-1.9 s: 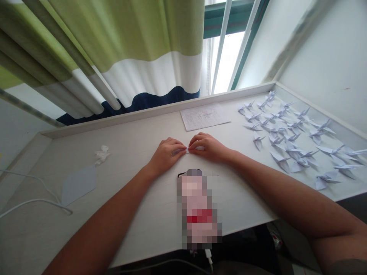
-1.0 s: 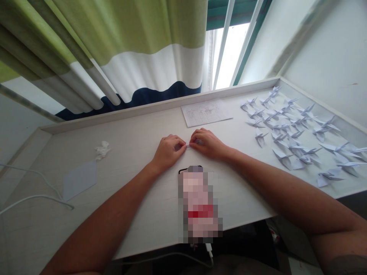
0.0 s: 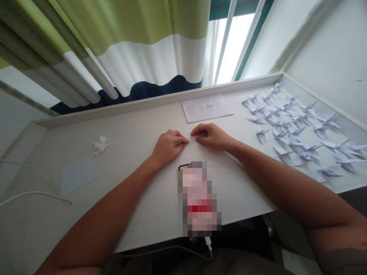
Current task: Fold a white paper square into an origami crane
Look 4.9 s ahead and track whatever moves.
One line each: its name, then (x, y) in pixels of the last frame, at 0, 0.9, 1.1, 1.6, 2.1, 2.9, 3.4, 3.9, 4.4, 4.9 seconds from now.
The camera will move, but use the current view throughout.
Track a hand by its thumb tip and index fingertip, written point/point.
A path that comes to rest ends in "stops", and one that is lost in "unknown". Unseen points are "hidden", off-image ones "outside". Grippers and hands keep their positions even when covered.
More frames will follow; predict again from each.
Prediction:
partly folded white origami paper: (190, 141) (188, 140) (185, 135) (186, 134) (186, 136) (186, 143) stops
left hand: (185, 143)/(190, 145) (185, 143)/(187, 137) (185, 135)/(183, 133) (191, 135)/(187, 132) (190, 137)/(184, 132) (182, 142)/(186, 143) (187, 146)/(187, 148) stops
right hand: (197, 140)/(191, 138) (192, 141)/(187, 139) (192, 134)/(191, 125) (187, 138)/(190, 141) (189, 137)/(191, 139) (190, 147)/(187, 148) (191, 145)/(189, 148) (190, 145)/(189, 147) (190, 143)/(190, 146) (191, 141)/(189, 145)

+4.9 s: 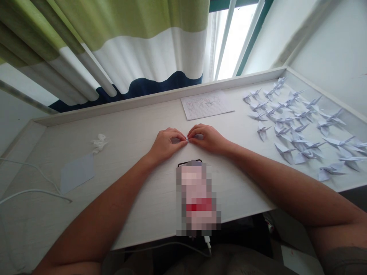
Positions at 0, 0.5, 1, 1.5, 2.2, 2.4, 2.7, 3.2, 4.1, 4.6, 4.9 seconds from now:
right hand: (190, 139)/(188, 143) (190, 138)/(189, 142) (190, 138)/(190, 141) (187, 139)/(190, 141) (188, 138)/(190, 141) (191, 139)/(191, 137) (195, 136)/(192, 133) (195, 138)/(193, 141) (191, 137)/(192, 141) (192, 137)/(191, 139) (191, 140)/(190, 139)

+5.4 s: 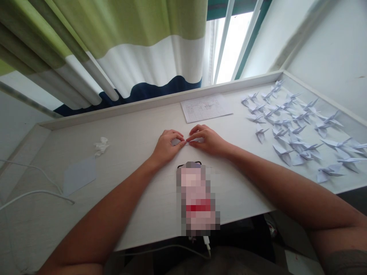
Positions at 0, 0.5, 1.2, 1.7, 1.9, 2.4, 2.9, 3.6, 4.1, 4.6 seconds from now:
left hand: (185, 141)/(184, 141) (180, 139)/(179, 142) (185, 142)/(186, 141) (184, 137)/(184, 134) (184, 138)/(184, 137) (183, 140)/(183, 141) (185, 142)/(186, 145) (187, 143)/(186, 146) (186, 146)/(186, 148) (184, 148)/(185, 151)
right hand: (189, 143)/(185, 142) (189, 143)/(186, 145) (188, 142)/(187, 142) (190, 133)/(190, 138) (191, 135)/(190, 137) (191, 145)/(188, 148) (191, 142)/(189, 146) stops

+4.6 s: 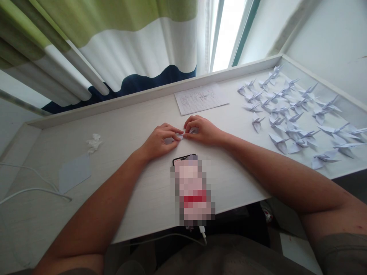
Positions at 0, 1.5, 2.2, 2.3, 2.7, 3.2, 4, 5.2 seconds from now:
partly folded white origami paper: (181, 136) (186, 133) (187, 133) (187, 134) (188, 134) (187, 135) stops
left hand: (179, 141)/(180, 144) (184, 137)/(186, 137) stops
right hand: (184, 135)/(186, 137) (192, 134)/(186, 133) (189, 135)/(185, 133) (189, 136)/(185, 133) (192, 133)/(187, 130) (189, 140)/(185, 134) (192, 136)/(190, 139) (188, 136)/(187, 136)

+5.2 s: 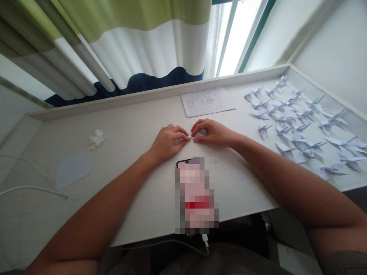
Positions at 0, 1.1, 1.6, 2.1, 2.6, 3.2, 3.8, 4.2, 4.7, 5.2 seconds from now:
partly folded white origami paper: (190, 138) (186, 136) (183, 132) (183, 129) (186, 128) (185, 128) (186, 129) (188, 131) (181, 132) (183, 132)
left hand: (188, 140)/(190, 142) (189, 141)/(187, 131) (187, 135)/(183, 128) (188, 134)/(175, 127) (189, 133)/(186, 131) (187, 131)/(185, 131) (187, 131)/(183, 131) (188, 134)/(181, 128) (187, 130)/(177, 132) (188, 132)/(180, 127)
right hand: (194, 139)/(192, 138) (188, 136)/(189, 139) (185, 136)/(187, 138) (186, 134)/(188, 135) (185, 136)/(188, 130) (185, 133)/(188, 133) (185, 133)/(190, 129) (186, 133)/(188, 131) (187, 133)/(188, 132) (187, 142)/(182, 141)

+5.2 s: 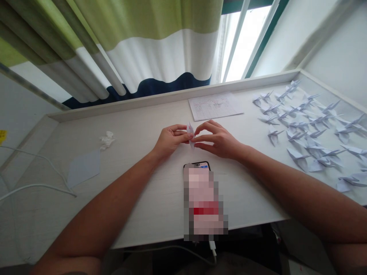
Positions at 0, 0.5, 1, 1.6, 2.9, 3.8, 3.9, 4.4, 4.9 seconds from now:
left hand: (197, 137)/(189, 131) (195, 135)/(191, 135) (194, 137)/(191, 135) (198, 138)/(197, 140) (198, 139)/(197, 140) (200, 140)/(195, 138) stops
right hand: (195, 146)/(190, 145) (195, 141)/(193, 142) (195, 141)/(195, 142) (194, 138)/(200, 140) (198, 140)/(197, 142) (194, 139)/(198, 132) (195, 137)/(198, 130) (197, 134)/(198, 132) (196, 138)/(195, 140)

